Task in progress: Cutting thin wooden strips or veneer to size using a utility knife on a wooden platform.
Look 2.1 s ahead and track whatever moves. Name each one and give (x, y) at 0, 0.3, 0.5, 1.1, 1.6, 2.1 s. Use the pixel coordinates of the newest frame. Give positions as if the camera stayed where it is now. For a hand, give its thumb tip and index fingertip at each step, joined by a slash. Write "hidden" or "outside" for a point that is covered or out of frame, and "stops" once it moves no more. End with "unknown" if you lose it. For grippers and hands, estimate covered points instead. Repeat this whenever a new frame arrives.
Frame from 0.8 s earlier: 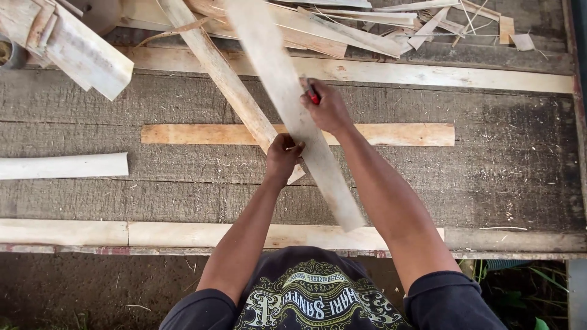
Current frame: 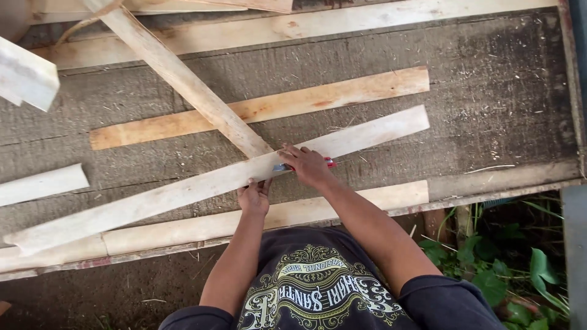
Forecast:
long pale veneer strip: (225, 180) (211, 177) (209, 172) (209, 152) (255, 153) (308, 173)
red utility knife: (305, 165) (328, 176) (337, 180) (338, 166) (354, 157) (393, 167)
left hand: (249, 179)/(246, 179) (258, 180)/(262, 183) (273, 180)/(258, 161) (248, 157)/(252, 134) (294, 164)/(292, 142) (345, 181)/(345, 159)
right hand: (290, 165)/(278, 153) (319, 173)/(306, 161) (324, 176)/(320, 162) (337, 168)/(339, 158) (354, 159)/(359, 146) (391, 168)/(390, 154)

